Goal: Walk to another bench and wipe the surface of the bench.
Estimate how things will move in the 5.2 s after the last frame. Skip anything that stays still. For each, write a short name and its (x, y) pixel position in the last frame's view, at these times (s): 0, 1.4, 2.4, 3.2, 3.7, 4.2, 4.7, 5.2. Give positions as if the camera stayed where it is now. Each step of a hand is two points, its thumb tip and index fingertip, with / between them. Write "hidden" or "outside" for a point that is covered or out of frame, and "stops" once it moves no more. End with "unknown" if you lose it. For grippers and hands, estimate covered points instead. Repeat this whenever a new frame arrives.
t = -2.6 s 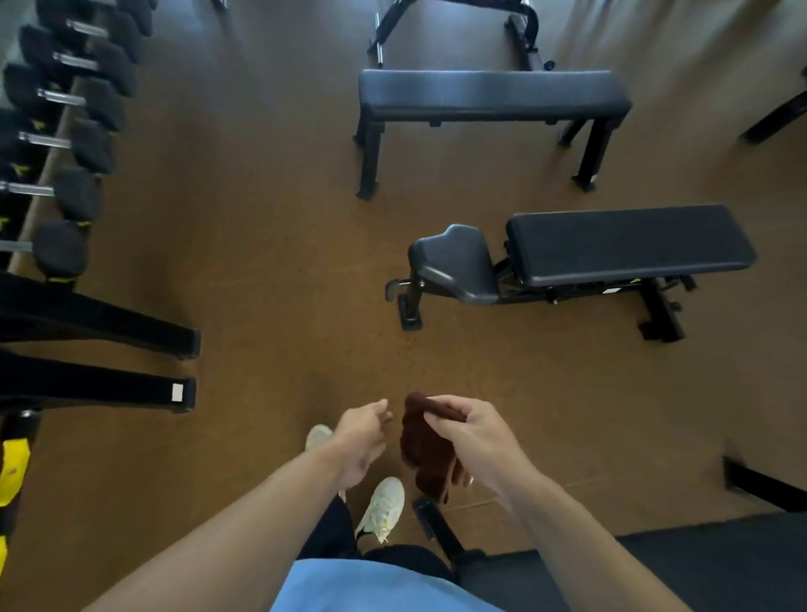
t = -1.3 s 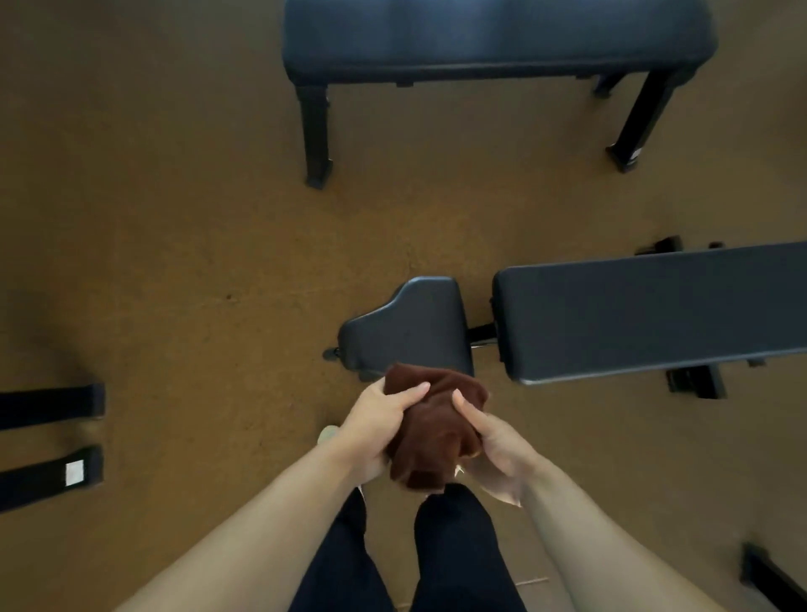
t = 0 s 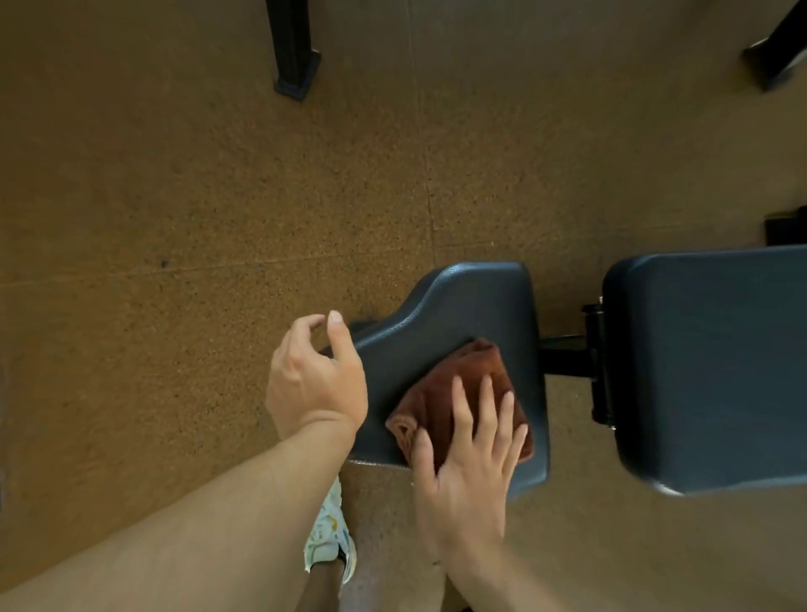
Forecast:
brown cleaning cloth: (458, 405) (328, 317) (514, 398) (447, 246) (412, 263) (355, 369) (529, 467) (548, 438)
left hand: (326, 312)/(327, 320) (232, 347)/(208, 358) (378, 322)/(347, 312) (369, 326)/(348, 309) (335, 333)/(272, 285) (223, 386)/(186, 365) (429, 402)/(374, 304) (408, 456)/(378, 303)
right hand: (418, 434)/(455, 379) (293, 329)/(325, 324) (494, 403)/(543, 386) (429, 240)/(437, 238) (354, 294)/(377, 320) (301, 422)/(300, 405) (509, 473)/(546, 442) (514, 451)/(527, 418)

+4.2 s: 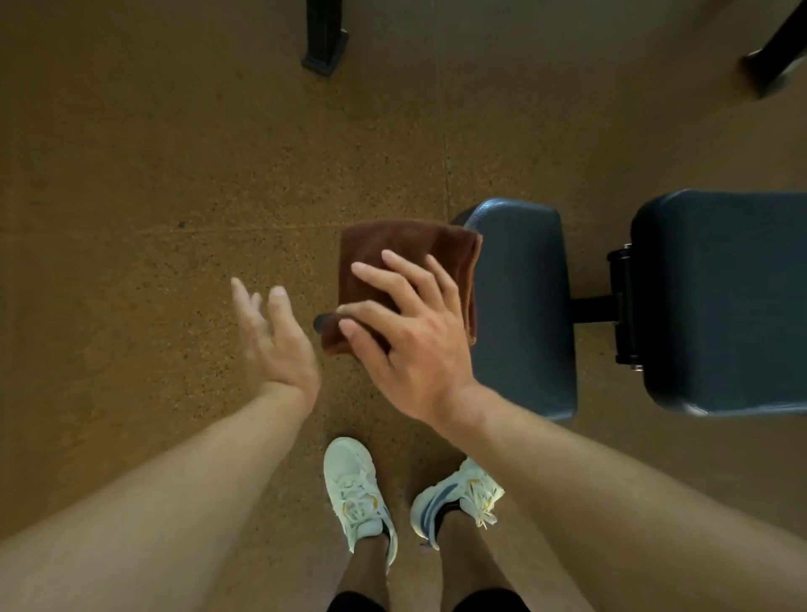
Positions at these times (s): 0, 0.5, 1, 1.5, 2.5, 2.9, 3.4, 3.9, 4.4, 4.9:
brown cleaning cloth: (406, 271) (562, 393) (580, 367) (539, 205) (410, 248) (440, 333) outside (806, 286) (770, 321) (710, 280)
left hand: (272, 286)/(232, 272) (470, 320)/(418, 226) (449, 369)/(422, 224) (445, 369)/(417, 225) (341, 498)/(226, 402) (436, 483)/(361, 375) (711, 413)/(677, 363) (745, 216)/(631, 244) (772, 200)/(641, 245) (634, 290)/(593, 309)
right hand: (353, 316)/(347, 309) (543, 397)/(578, 370) (548, 378)/(557, 351) (535, 196)/(548, 183) (336, 298)/(327, 256) (434, 419)/(375, 360) outside (742, 291)/(777, 236) (711, 368)/(717, 305) (650, 325)/(665, 256)

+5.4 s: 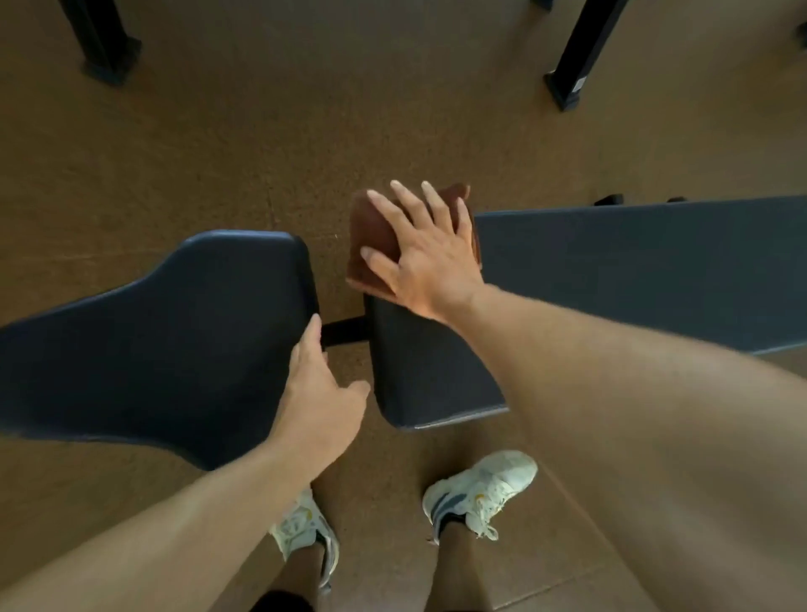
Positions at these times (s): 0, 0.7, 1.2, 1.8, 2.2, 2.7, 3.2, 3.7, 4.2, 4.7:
brown cleaning cloth: (410, 237) (528, 233) (542, 279) (529, 354) (412, 329) (621, 326) (657, 360) (658, 297) (583, 251) (712, 322)
left hand: (369, 372)/(317, 307) (470, 406)/(422, 266) (471, 407)/(426, 264) (472, 405)/(417, 311) (418, 527)/(341, 511) (569, 389)/(532, 299) (589, 386)/(531, 299) (588, 388)/(534, 300) (590, 382)/(536, 302) (686, 405)/(675, 335)
right hand: (367, 249)/(375, 192) (501, 235)/(522, 188) (509, 306)/(514, 252) (500, 391)/(500, 326) (376, 373)/(368, 314) (591, 348)/(608, 296) (642, 411)/(636, 360) (641, 327)/(634, 285) (546, 280)/(549, 225) (700, 360)/(682, 320)

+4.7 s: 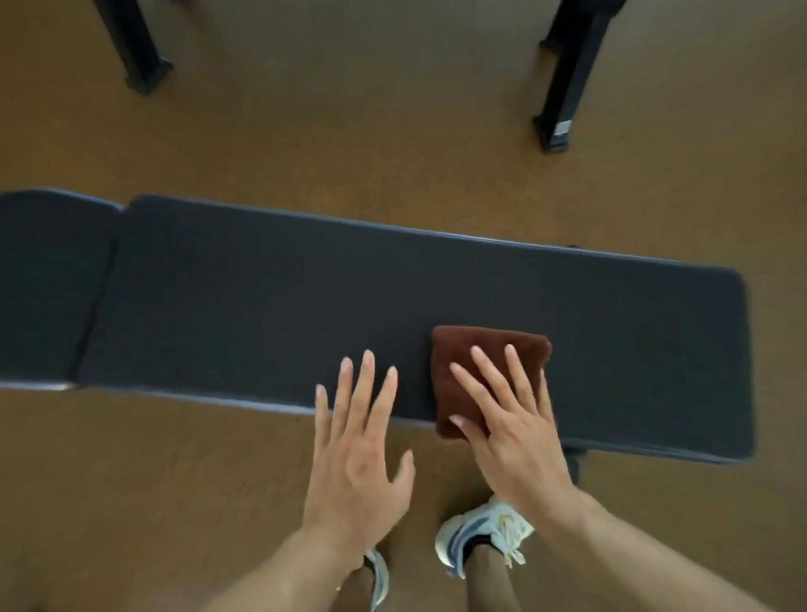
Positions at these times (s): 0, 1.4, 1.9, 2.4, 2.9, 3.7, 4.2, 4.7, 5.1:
brown cleaning cloth: (485, 376) (672, 377) (742, 343) (611, 528) (642, 416) outside (696, 356) (578, 309) (699, 381)
left hand: (413, 461)/(388, 367) (511, 418)/(579, 293) (519, 421)/(589, 293) (528, 415)/(585, 296) (676, 434)/(591, 342) (575, 378)/(541, 298) (539, 402)/(528, 260) (533, 401)/(530, 261) (528, 394)/(526, 256)
right hand: (455, 415)/(453, 364) (622, 389)/(646, 348) (726, 346)/(767, 328) (648, 487)/(618, 486) (691, 392)/(576, 383) outside (657, 390)/(711, 354) (563, 329)/(569, 284) (664, 366)/(707, 325)

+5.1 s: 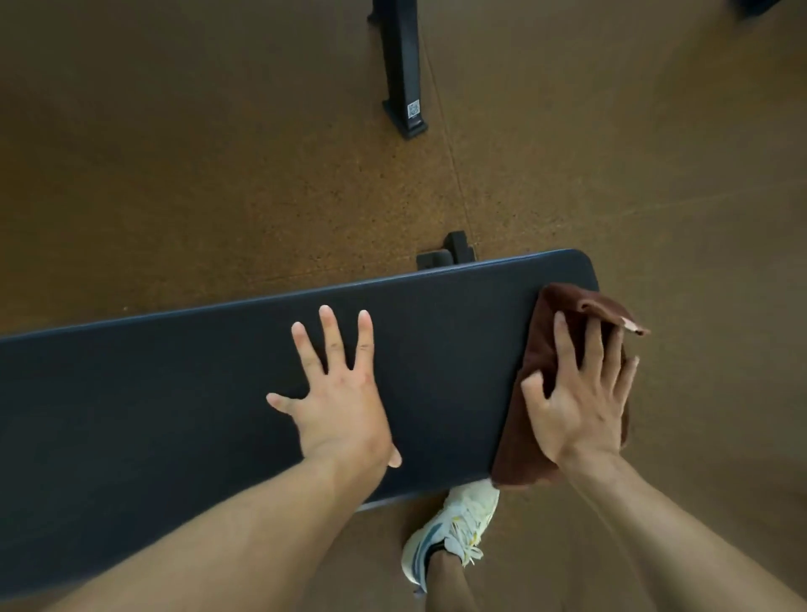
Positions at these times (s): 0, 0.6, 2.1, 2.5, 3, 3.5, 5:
brown cleaning cloth: (565, 379) (160, 432) (426, 406) (105, 451) outside (365, 387) outside
left hand: (402, 451)/(356, 306) (97, 402)/(93, 343) (343, 430)/(349, 341) outside outside (31, 544)/outside outside
right hand: (531, 373)/(563, 316) (102, 449)/(102, 370) (383, 443)/(404, 393) (62, 477)/(68, 412) outside (323, 367)/(346, 317) outside

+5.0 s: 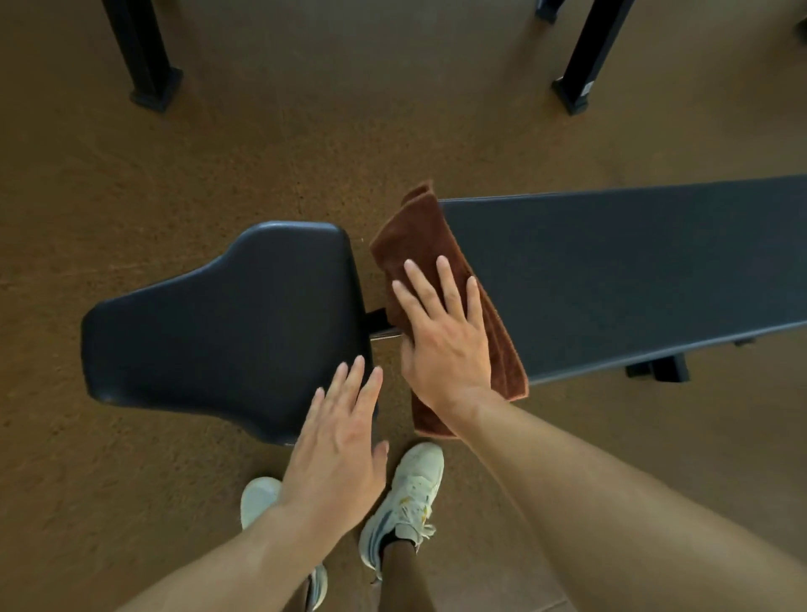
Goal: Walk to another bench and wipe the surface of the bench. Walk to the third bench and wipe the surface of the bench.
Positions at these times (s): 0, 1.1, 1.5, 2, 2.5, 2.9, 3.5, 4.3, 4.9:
brown cleaning cloth: (444, 315) (355, 361) (266, 358) (259, 257) (164, 320) (296, 273) (332, 390) outside hidden
left hand: (389, 429)/(370, 353) (319, 355)/(306, 348) (133, 313)/(79, 282) (100, 296)/(100, 298) (104, 313)/(104, 296) (100, 294)/(93, 292) (103, 296)/(107, 292) outside unknown
right hand: (409, 332)/(401, 278) (395, 330)/(409, 313) (205, 344)/(256, 293) (218, 205)/(233, 217) (102, 362)/(93, 299) (272, 236)/(287, 202) (300, 364)/(362, 359) outside unknown

